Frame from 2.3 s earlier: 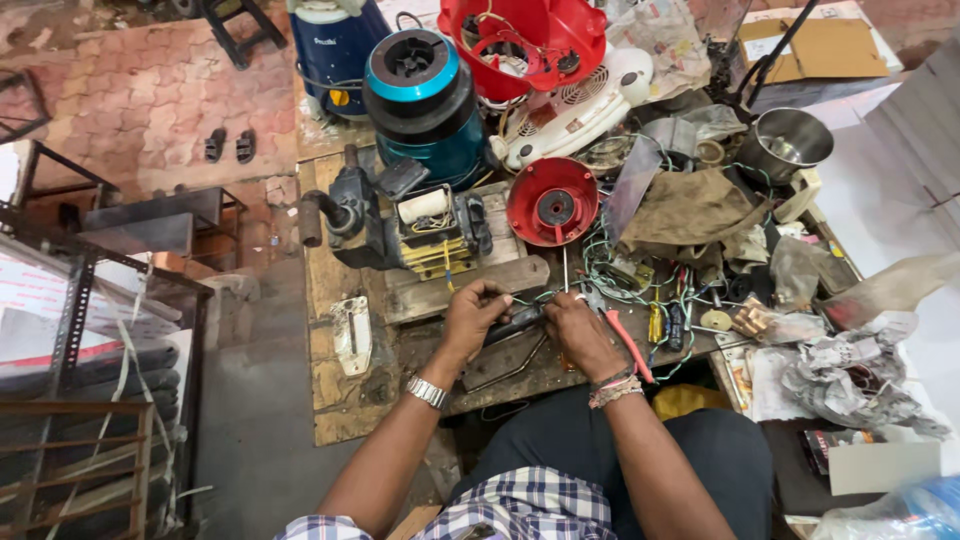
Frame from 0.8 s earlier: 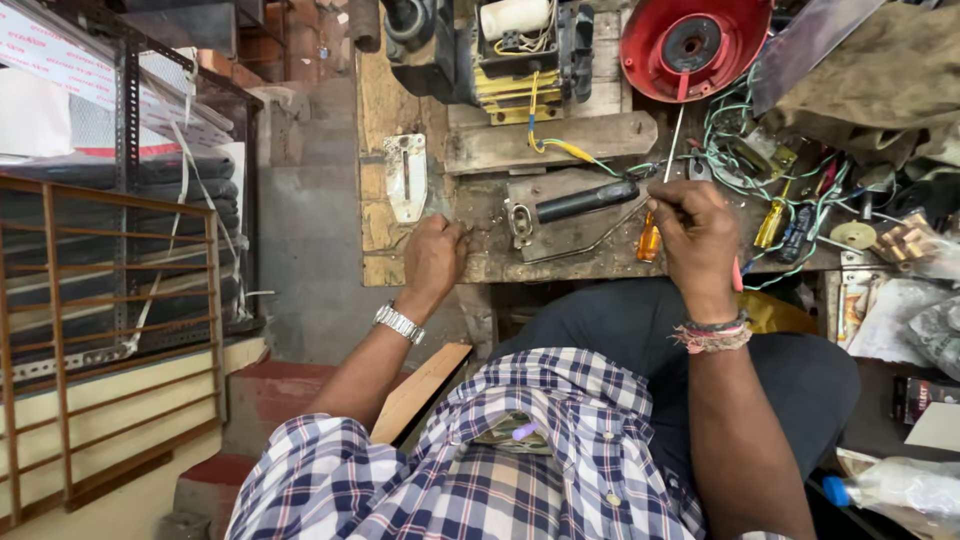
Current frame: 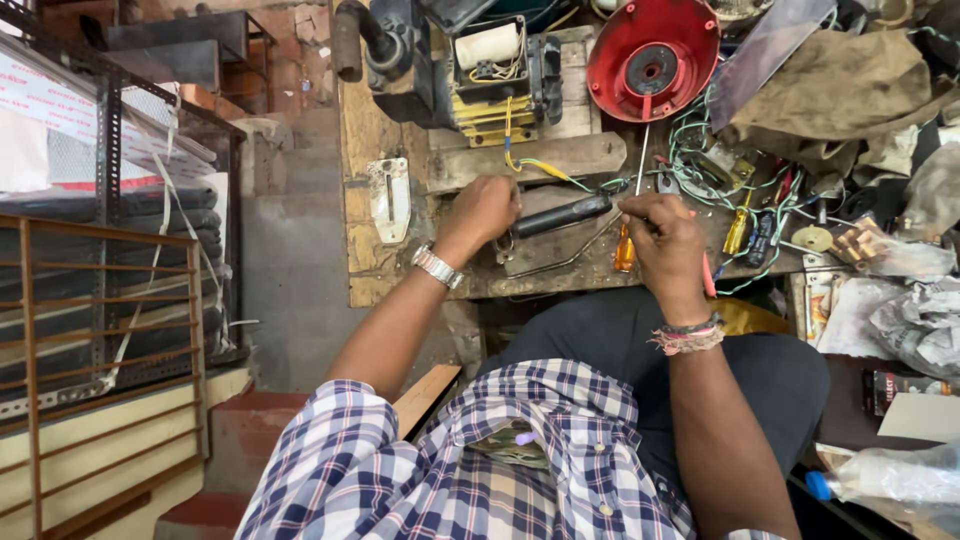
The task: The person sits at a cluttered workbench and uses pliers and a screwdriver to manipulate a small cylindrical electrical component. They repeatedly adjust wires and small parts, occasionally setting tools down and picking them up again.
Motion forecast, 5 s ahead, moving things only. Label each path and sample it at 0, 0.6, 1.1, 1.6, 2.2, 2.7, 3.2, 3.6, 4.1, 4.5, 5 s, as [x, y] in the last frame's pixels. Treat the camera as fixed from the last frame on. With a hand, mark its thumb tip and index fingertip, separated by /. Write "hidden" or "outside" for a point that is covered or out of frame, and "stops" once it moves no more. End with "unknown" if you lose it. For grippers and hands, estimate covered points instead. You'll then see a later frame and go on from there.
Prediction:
left hand: [516, 203]/[508, 200] [517, 205]/[515, 201] [458, 214]/[456, 206] [549, 282]/[550, 266] [489, 194]/[497, 173] [510, 204]/[511, 204] [512, 203]/[509, 201] [507, 204]/[512, 202] [506, 207]/[514, 204] [513, 212]/[516, 208] [506, 207]/[516, 201]
right hand: [628, 217]/[626, 206] [624, 220]/[621, 206] [628, 220]/[626, 214] [562, 270]/[562, 265] [614, 291]/[624, 253] [603, 298]/[612, 268] [602, 302]/[606, 268] [604, 297]/[610, 267] stops

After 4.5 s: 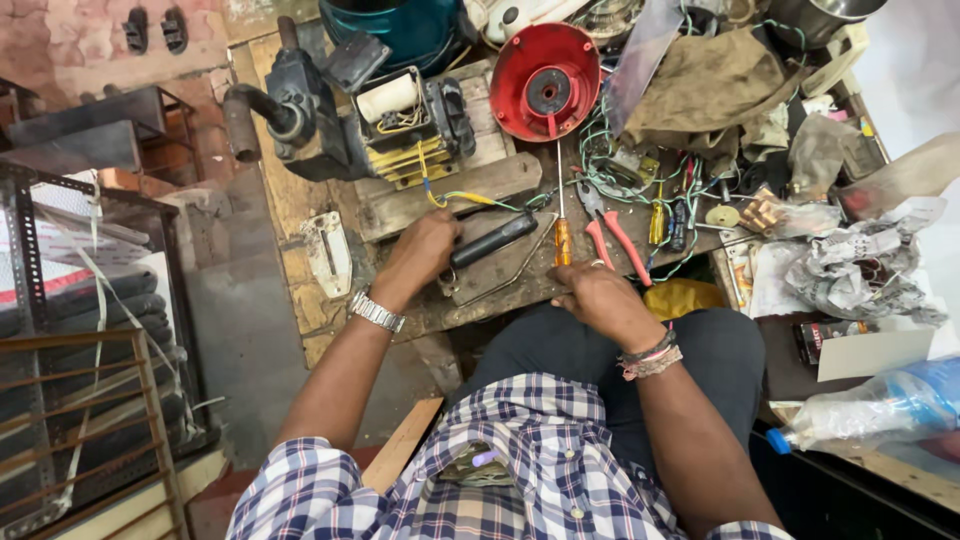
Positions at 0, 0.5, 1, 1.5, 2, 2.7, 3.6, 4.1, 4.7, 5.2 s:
metal clothes iron with black handle: [495, 251] [495, 251] [495, 251] [495, 251] [495, 251] [497, 247] [508, 244] [507, 236] stops
red-handled pliers: [603, 224] [603, 224] [603, 224] [603, 224] [599, 228] [603, 224] [539, 326] [554, 277] [542, 264] [536, 278]
left hand: [452, 242]/[455, 237] [445, 239]/[452, 231] [441, 240]/[448, 232] [443, 243]/[445, 239] [442, 239]/[444, 237] [494, 247]/[487, 223] [539, 221]/[527, 208] stops
right hand: [556, 307]/[553, 274] [558, 305]/[556, 273] [558, 302]/[557, 273] [574, 278]/[575, 261] [602, 270]/[613, 244] [605, 248]/[619, 241] [559, 365]/[567, 348] [583, 305]/[558, 274] [576, 272]/[550, 257] [566, 304]/[543, 276]

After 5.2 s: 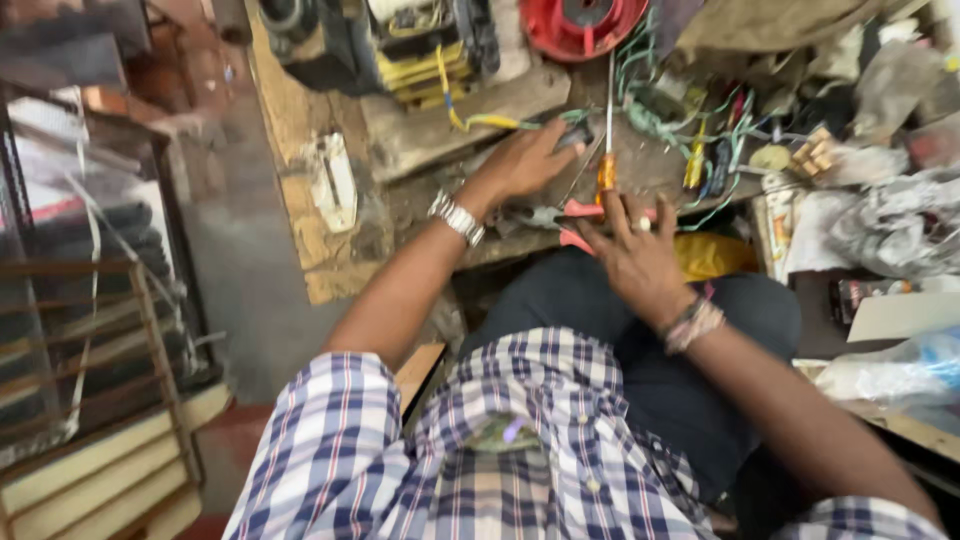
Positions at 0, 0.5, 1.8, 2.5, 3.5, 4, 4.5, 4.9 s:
red-handled pliers: [570, 224] [560, 251] [569, 233] [572, 210] [572, 234] [581, 228] [571, 205] [577, 203]
right hand: [601, 252]/[578, 221] [571, 286]/[568, 261] [593, 254]/[606, 243] [614, 213]/[604, 190] [609, 260]/[586, 230] [625, 252]/[591, 223] [611, 213]/[588, 193] [614, 213]/[589, 191]

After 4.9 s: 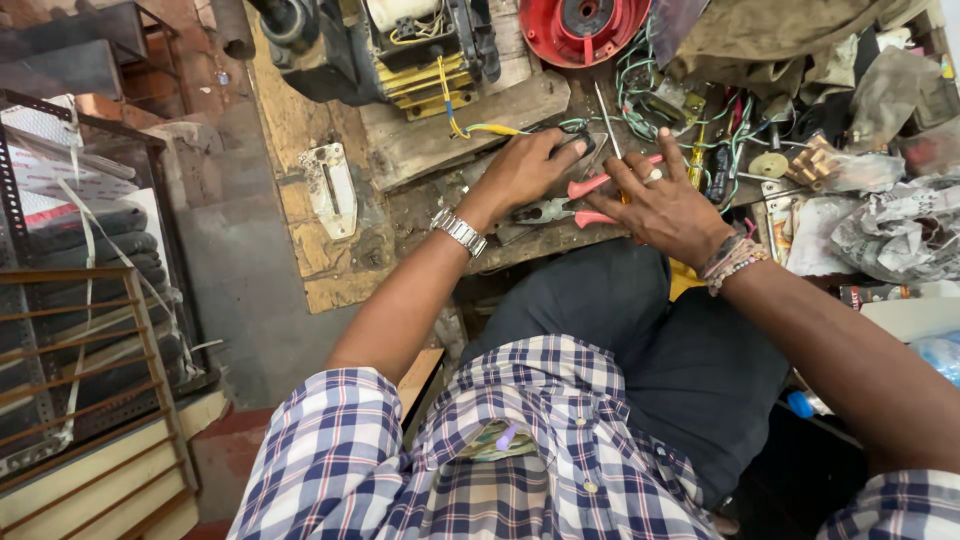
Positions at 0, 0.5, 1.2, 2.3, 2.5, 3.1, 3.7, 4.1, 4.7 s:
metal clothes iron with black handle: [538, 174] [537, 176] [541, 173] [536, 184] [527, 207] stops
red-handled pliers: [578, 206] [560, 254] [566, 239] [608, 265] [659, 231] [637, 189] [630, 167] [627, 204] [626, 180]
left hand: [582, 145]/[568, 149] [580, 146]/[569, 145] [579, 147]/[566, 147] [548, 183]/[562, 149] [535, 207]/[555, 185] [532, 202]/[547, 187] [531, 202]/[554, 186] [531, 203]/[545, 188] [530, 204]/[542, 191]
right hand: [615, 215]/[590, 193] [580, 289]/[576, 256] [595, 266]/[586, 246] [614, 317]/[615, 281] [680, 268]/[676, 237] [686, 200]/[666, 171] [689, 167]/[652, 146] [644, 223]/[666, 227] [672, 185]/[655, 133]

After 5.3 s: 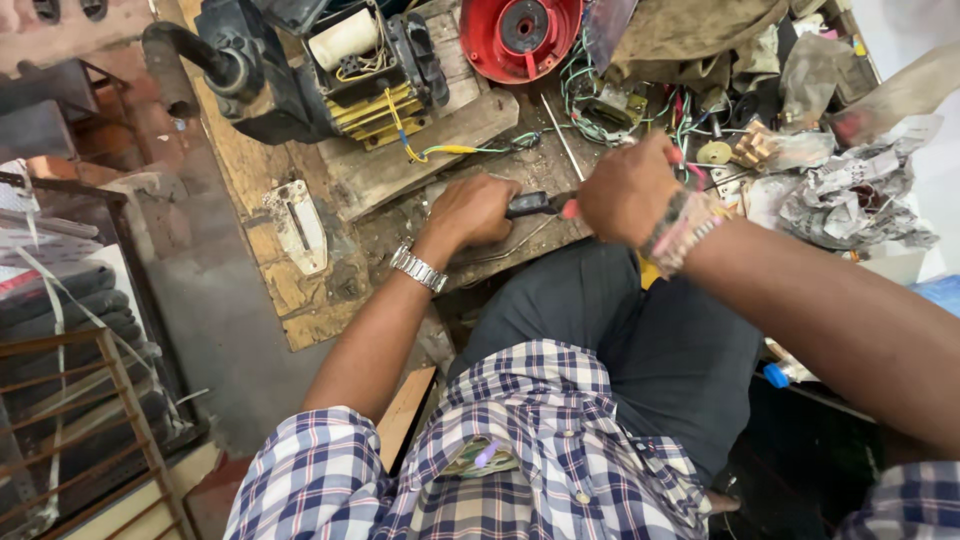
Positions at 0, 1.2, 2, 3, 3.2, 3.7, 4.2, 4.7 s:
red-handled pliers: [574, 204] [574, 189] [594, 180] [573, 202] [585, 198] [606, 190] [606, 182] [604, 182]
left hand: [499, 224]/[509, 209] [505, 218]/[514, 202] [500, 219]/[515, 205] [506, 223]/[516, 206] [507, 221]/[516, 205] [506, 218]/[518, 205] [505, 216]/[517, 205] [503, 218]/[533, 197]
right hand: [605, 228]/[619, 214] [574, 198]/[589, 157] [624, 190]/[625, 146] [575, 216]/[580, 209] [611, 228]/[611, 219] [643, 202]/[632, 179] [649, 189]/[622, 173] [644, 182]/[615, 167]

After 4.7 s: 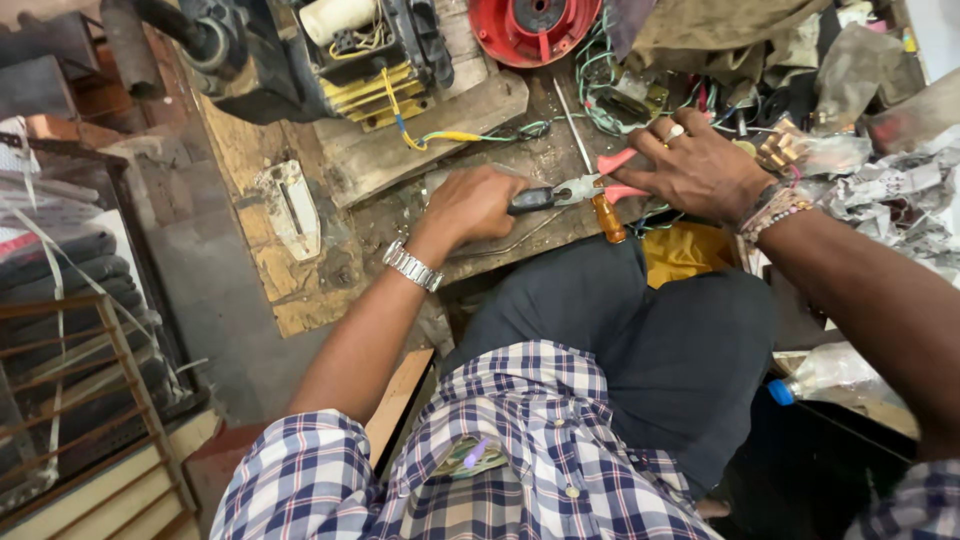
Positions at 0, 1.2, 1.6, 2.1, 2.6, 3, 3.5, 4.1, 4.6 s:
metal clothes iron with black handle: [497, 213] [503, 214] [490, 240] [483, 193] [475, 196] [479, 206] stops
red-handled pliers: [606, 180] [705, 204] [688, 208] [598, 238] [566, 229] [567, 236] [566, 223] [559, 239] [535, 261]
left hand: [499, 215]/[531, 194] [491, 208]/[504, 211] [491, 214]/[494, 218] [499, 191]/[483, 170] [509, 180]/[484, 182] [511, 191]/[483, 191] stops
right hand: [648, 182]/[618, 164] [683, 260]/[693, 207] [674, 260]/[684, 208] [625, 266]/[606, 234] [590, 261]/[580, 227] [592, 264]/[577, 230] [600, 240]/[576, 216] [586, 267]/[576, 236] [545, 297]/[555, 293]

